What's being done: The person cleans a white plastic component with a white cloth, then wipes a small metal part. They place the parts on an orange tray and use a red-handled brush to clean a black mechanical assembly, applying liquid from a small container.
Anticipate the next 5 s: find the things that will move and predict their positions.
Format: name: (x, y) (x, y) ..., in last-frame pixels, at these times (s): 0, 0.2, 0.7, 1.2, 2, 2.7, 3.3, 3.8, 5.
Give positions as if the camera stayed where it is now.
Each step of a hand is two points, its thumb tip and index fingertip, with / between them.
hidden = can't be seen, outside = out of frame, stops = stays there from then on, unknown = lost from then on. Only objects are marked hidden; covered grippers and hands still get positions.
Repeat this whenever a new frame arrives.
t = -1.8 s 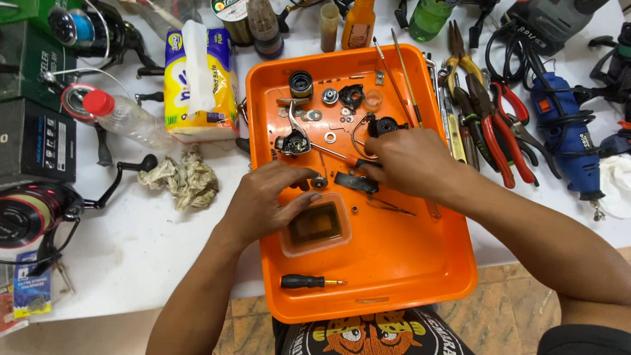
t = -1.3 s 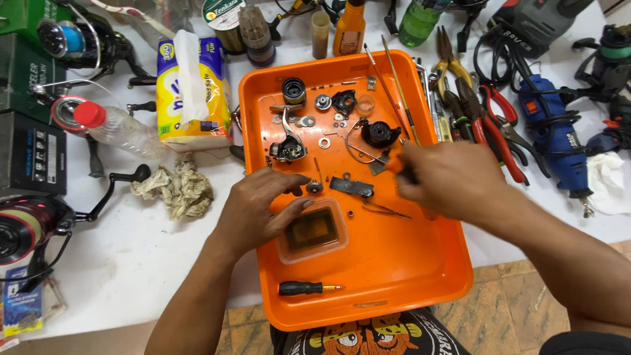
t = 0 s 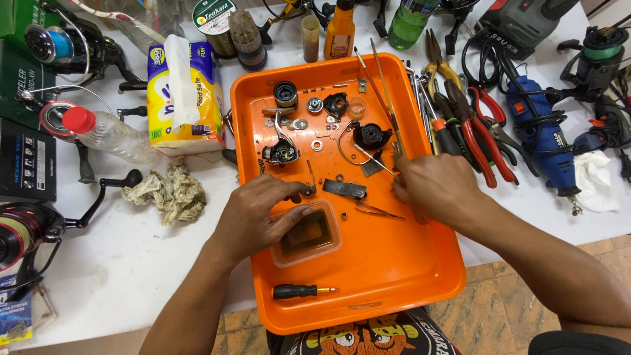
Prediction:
red-handled thin screwdriver: (396, 175) (438, 167) (454, 129) (456, 141) stops
small crumpled white tissue: hidden hidden hidden (375, 244) (361, 238) (361, 238) (358, 237) (404, 84) (260, 99)
metal tweezers: (380, 211) (380, 211) (380, 211) (380, 211) (380, 211) (363, 208) (384, 223) (399, 235) (399, 235)
right hand: (399, 185)/(416, 185) (437, 173)/(453, 179) (448, 132)/(477, 134) (378, 257)/(369, 233) (403, 161)/(402, 144) (375, 214)/(385, 203) (361, 247)/(361, 225) (411, 95)/(418, 78) (263, 94)/(265, 79)

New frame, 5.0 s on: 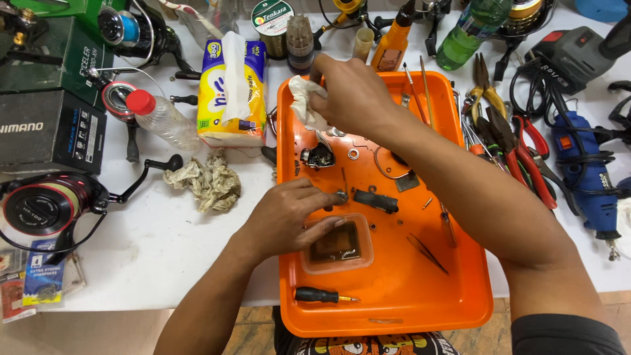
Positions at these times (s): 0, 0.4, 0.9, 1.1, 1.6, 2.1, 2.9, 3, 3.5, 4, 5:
metal tweezers: (428, 253) (428, 253) (428, 253) (428, 253) (428, 253) (428, 253) (428, 253) (428, 253) (429, 231) (359, 200) (356, 208)
silver and black reel body: (318, 156) (318, 156) (321, 155) (328, 151) (347, 157) (327, 170) (294, 148) (297, 151) (330, 179) (340, 188) (346, 192)
left hand: (340, 218)/(343, 202) (314, 185)/(313, 171) (305, 170)/(302, 163) (298, 163)/(295, 155) (323, 159)/(341, 140) (304, 153)/(329, 140) (267, 138)/(299, 127) (269, 140)/(301, 128) (305, 165)/(332, 156) (322, 170)/(346, 166) (331, 173)/(348, 173)
right hand: (314, 98)/(318, 84) (308, 118)/(315, 104) (327, 170)/(316, 147) (336, 170)/(325, 142) (342, 185)/(352, 137) (412, 171)/(434, 133) (424, 189)/(421, 176) (423, 226)/(423, 212) (428, 240)/(433, 229) (360, 208)/(363, 194) (357, 215)/(360, 203)

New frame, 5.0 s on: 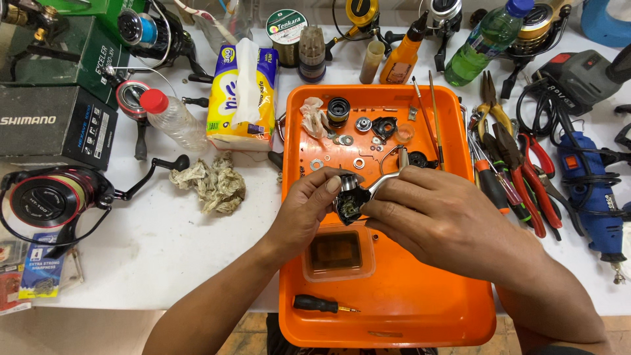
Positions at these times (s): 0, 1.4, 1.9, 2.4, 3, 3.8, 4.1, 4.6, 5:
metal tweezers: (363, 215) (361, 207) (378, 192) (372, 196) (373, 194) (371, 190) (363, 200) (360, 204) (367, 193)
right hand: (363, 222)/(368, 210) (357, 211)/(366, 203) (374, 201)/(380, 186) (373, 198)/(382, 191) (373, 196)/(380, 186) (376, 193)/(374, 182) (378, 201)/(375, 195) (374, 204)/(370, 195) (370, 195)/(373, 183)

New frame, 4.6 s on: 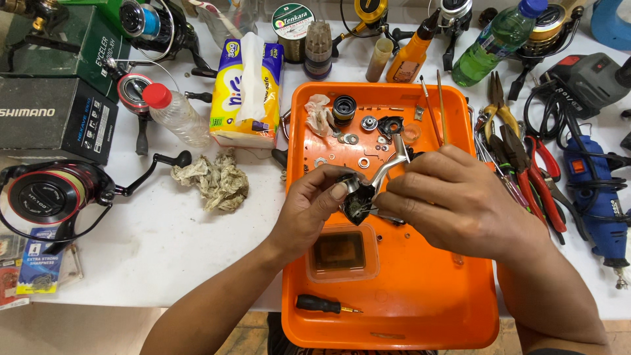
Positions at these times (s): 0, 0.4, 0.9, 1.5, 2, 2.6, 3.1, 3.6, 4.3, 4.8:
metal tweezers: (371, 209) (377, 197) (373, 202) (381, 208) (380, 209) (380, 209) (380, 209) (374, 210) (388, 179) (385, 182)
silver and black reel body: (358, 198) (359, 198) (360, 199) (358, 199) (359, 201) (359, 201) (359, 200) (361, 200) (354, 183) (349, 178)
left hand: (343, 188)/(355, 177) (343, 186)/(356, 175) (344, 184)/(357, 176) (343, 181)/(356, 179) (344, 181)/(357, 181) (344, 181)/(357, 180) (344, 182)/(358, 179) (344, 185)/(357, 178) (353, 205)/(340, 175) (354, 202)/(336, 173)
right hand: (385, 209)/(381, 199) (380, 199)/(383, 187) (377, 202)/(381, 192) (384, 210)/(381, 197) (382, 212)/(377, 197) (382, 213)/(378, 197) (381, 212)/(380, 198) (374, 211)/(381, 204) (387, 183)/(391, 172) (372, 183)/(382, 178)

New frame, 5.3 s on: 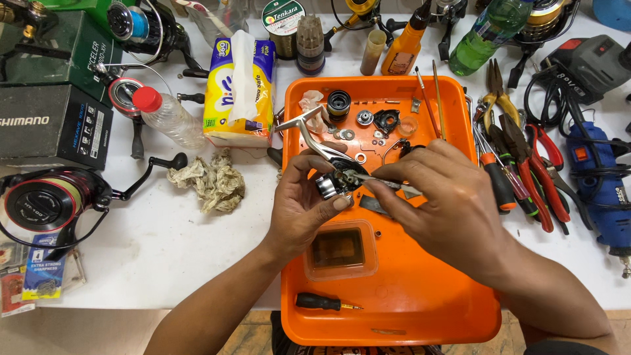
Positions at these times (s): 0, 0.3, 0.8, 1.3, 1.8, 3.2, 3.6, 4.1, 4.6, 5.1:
metal tweezers: (385, 182) (397, 183) (383, 203) (365, 209) (362, 199) (365, 198) (371, 203) (364, 201) (367, 200) (369, 199)
silver and black reel body: (342, 177) (353, 189) (357, 196) (345, 203) (345, 195) (346, 191) stops
left hand: (347, 200)/(328, 171) (345, 209)/(338, 172) (350, 214)/(346, 170) (331, 193)/(352, 180) (330, 199)/(353, 169) (329, 195)/(353, 161) (332, 196)/(355, 162) (333, 196)/(354, 161) (333, 195)/(353, 159) (330, 196)/(351, 157)
right hand: (364, 182)/(378, 177) (388, 191)/(393, 175) (376, 206)/(381, 196) (362, 209)/(367, 203) (363, 200)/(370, 198) (361, 200)/(368, 193) (367, 206)/(370, 199) (362, 203)/(367, 199) (365, 201)/(373, 198) (364, 202)/(372, 199)

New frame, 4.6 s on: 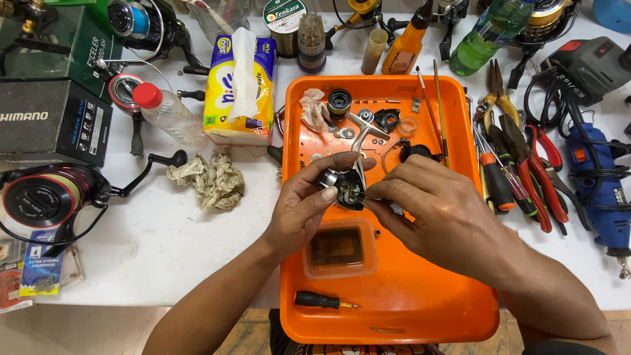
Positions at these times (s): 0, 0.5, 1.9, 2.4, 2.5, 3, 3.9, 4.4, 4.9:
left hand: (334, 193)/(354, 157) (331, 193)/(351, 155) (336, 209)/(354, 169) stops

